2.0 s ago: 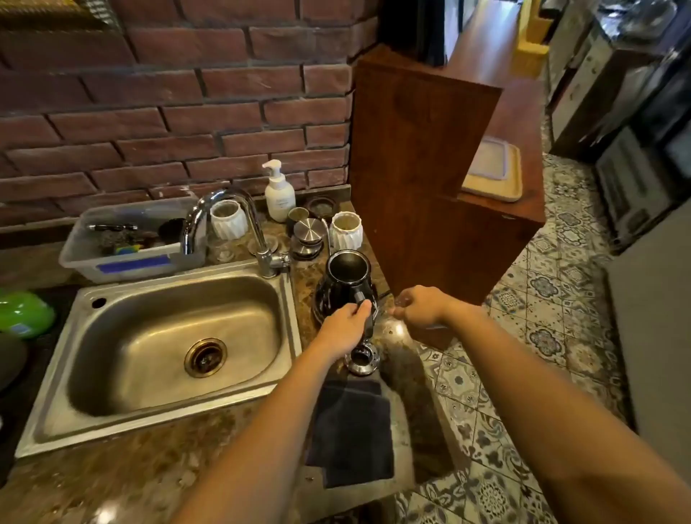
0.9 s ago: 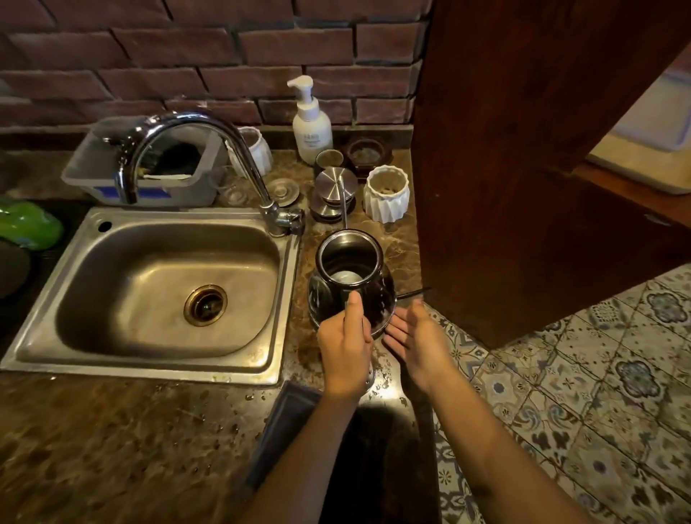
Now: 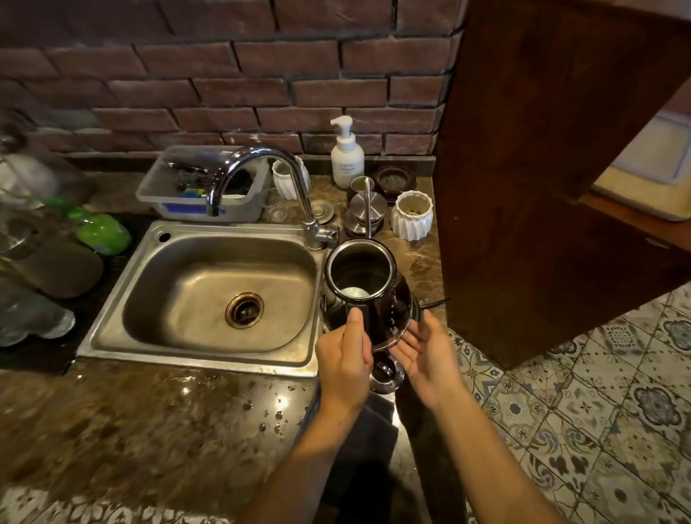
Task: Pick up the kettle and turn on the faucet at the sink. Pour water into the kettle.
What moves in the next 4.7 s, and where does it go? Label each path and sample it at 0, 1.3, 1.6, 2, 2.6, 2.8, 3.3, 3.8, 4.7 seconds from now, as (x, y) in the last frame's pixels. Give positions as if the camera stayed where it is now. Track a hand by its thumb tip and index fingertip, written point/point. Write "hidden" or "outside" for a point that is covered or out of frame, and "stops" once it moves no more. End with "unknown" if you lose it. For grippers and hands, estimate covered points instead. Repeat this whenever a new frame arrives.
black gooseneck kettle: (366, 295) (82, 418) (109, 367) (141, 319) (179, 270) (193, 259) (202, 248) (197, 241) (196, 250)
left hand: (354, 311)/(372, 359) (70, 446)/(92, 511) (102, 388)/(123, 446) (134, 338)/(150, 382) (177, 283)/(193, 319) (188, 271)/(204, 305) (200, 255)/(205, 295) (196, 246)/(201, 287) (195, 256)/(187, 292)
right hand: (420, 315)/(397, 319) (230, 412)/(218, 407) (234, 371)/(220, 371) (238, 334)/(222, 340) (257, 299)/(245, 303) (268, 289)/(256, 293) (322, 239)/(338, 240) (328, 235)/(330, 236) (342, 230)/(342, 237)

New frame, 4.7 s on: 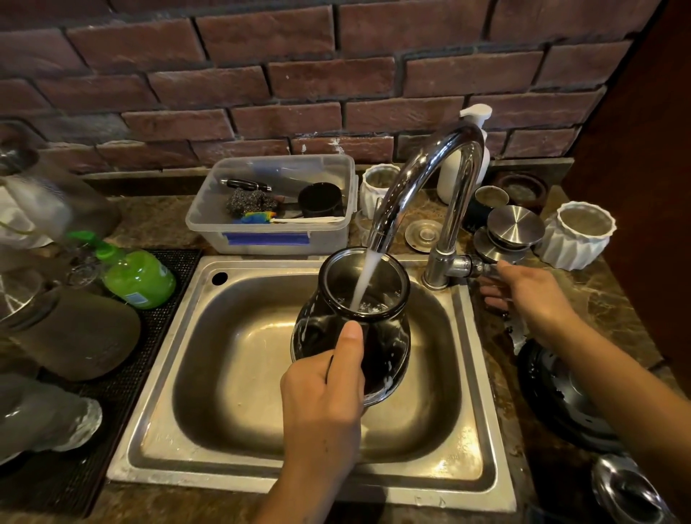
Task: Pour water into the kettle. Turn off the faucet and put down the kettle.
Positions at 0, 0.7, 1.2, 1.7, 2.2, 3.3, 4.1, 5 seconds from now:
black gooseneck kettle: (355, 319) (352, 324) (349, 327) (351, 332) (356, 335) (353, 336) (341, 334) (155, 476)
chrome faucet handle: (486, 269) (485, 269) (483, 269) (486, 271) (484, 269) (484, 270) (472, 267) (471, 274)
left hand: (359, 330)/(347, 401) (356, 331)/(349, 407) (353, 338)/(348, 405) (357, 344)/(339, 412) (364, 348)/(344, 422) (354, 348)/(346, 420) (346, 356)/(353, 433) outside
right hand: (499, 261)/(486, 270) (498, 266)/(487, 272) (499, 266)/(487, 271) (501, 268)/(489, 273) (499, 266)/(488, 271) (499, 264)/(486, 267) (489, 267)/(472, 278) (315, 295)/(270, 295)

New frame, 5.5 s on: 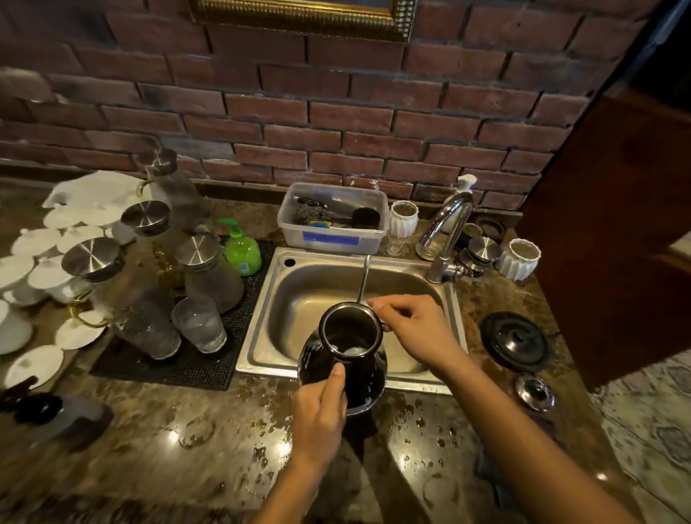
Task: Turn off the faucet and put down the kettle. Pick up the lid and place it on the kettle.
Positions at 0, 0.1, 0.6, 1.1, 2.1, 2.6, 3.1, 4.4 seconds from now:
black gooseneck kettle: (344, 354) (343, 367) (347, 406) (353, 413) (355, 413) (355, 412) (360, 419) (360, 419)
left hand: (343, 369)/(345, 419) (338, 384)/(343, 434) (340, 422)/(345, 472) (353, 437)/(360, 486) (356, 440)/(364, 488) (366, 443)/(366, 486) (395, 397)/(399, 396) (528, 387)/(530, 387)
right hand: (374, 300)/(362, 305) (368, 315)/(359, 319) (368, 357)/(358, 361) (373, 363)/(363, 366) (380, 367)/(367, 366) (380, 369)/(369, 366) (447, 379)/(442, 363) (546, 393)/(540, 380)

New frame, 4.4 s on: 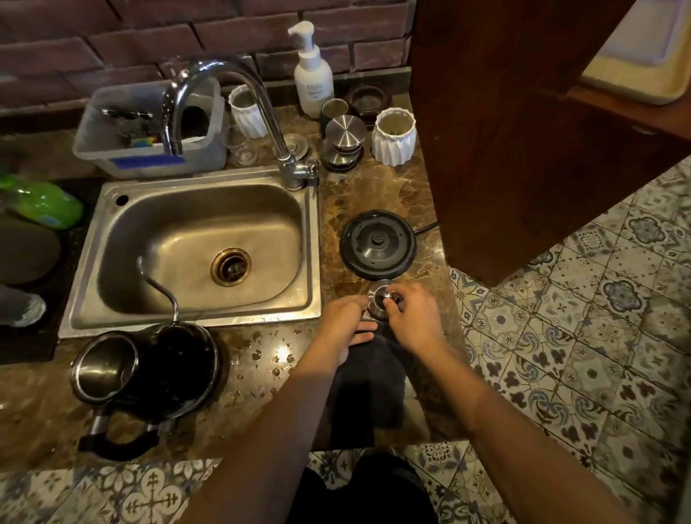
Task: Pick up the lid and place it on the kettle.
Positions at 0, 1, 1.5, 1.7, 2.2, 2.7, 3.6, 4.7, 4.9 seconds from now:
round steel kettle lid: (383, 299) (301, 337) (187, 394) (140, 412) (64, 422) (70, 387) (94, 369) (103, 367) (100, 366)
left hand: (366, 299)/(373, 298) (273, 347)/(282, 337) (158, 403)/(167, 391) (109, 422)/(114, 412) (28, 439)/(35, 421) (46, 402)/(45, 390) (62, 387)/(71, 364) (82, 392)/(79, 353) (83, 388)/(80, 348)
right hand: (387, 301)/(386, 287) (306, 336)/(303, 323) (192, 397)/(187, 379) (143, 416)/(137, 397) (53, 429)/(47, 409) (59, 385)/(60, 368) (82, 381)/(88, 352) (95, 391)/(110, 357) (87, 394)/(105, 358)

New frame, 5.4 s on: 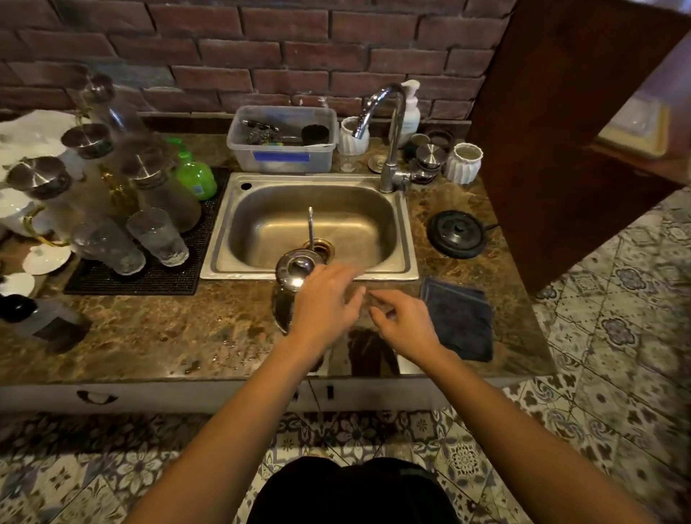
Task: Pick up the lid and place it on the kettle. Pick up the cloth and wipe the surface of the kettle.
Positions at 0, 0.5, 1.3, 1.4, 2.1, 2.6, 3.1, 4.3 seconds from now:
dark grey cloth: (459, 318) (459, 318) (454, 316) (457, 314) (467, 306) (442, 294) (371, 293) (331, 295)
left hand: (361, 289)/(360, 270) (458, 341)/(457, 322) (476, 357)/(468, 338) (482, 348)/(471, 335) (469, 284)/(469, 278) (426, 264)/(430, 261) (354, 252)/(360, 252) (333, 241)/(332, 242)
right hand: (373, 310)/(369, 291) (482, 341)/(478, 332) (498, 351)/(492, 345) (497, 342)/(492, 338) (491, 275)/(488, 272) (453, 257)/(449, 256) (374, 258)/(372, 260) (338, 269)/(336, 264)

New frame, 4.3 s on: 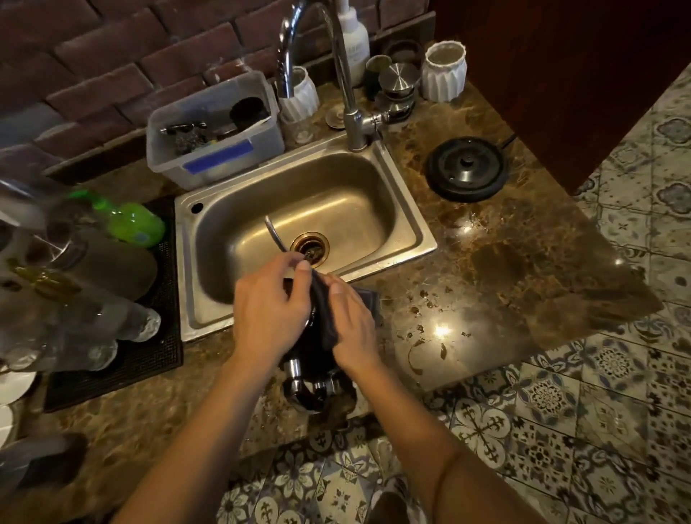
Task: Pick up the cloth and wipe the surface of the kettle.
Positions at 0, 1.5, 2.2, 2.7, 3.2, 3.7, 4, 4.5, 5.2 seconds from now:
dark grey cloth: (337, 313) (329, 321) (343, 322) (319, 294) (338, 342) (319, 283) (350, 347) (344, 342) (367, 411)
left hand: (306, 260)/(309, 257) (282, 251)/(303, 249) (284, 247)/(299, 249) (277, 248)/(292, 254) (275, 249)/(294, 258) (272, 247)/(291, 253) (277, 247)/(292, 257) (282, 251)/(297, 269) (318, 390)/(310, 329)
right hand: (329, 289)/(327, 275) (326, 323)/(324, 283) (339, 329)/(344, 294) (316, 265)/(301, 290) (326, 382)/(330, 339) (327, 275)/(308, 285) (336, 380)/(336, 340) (380, 322)/(347, 303) (395, 339)/(329, 349)

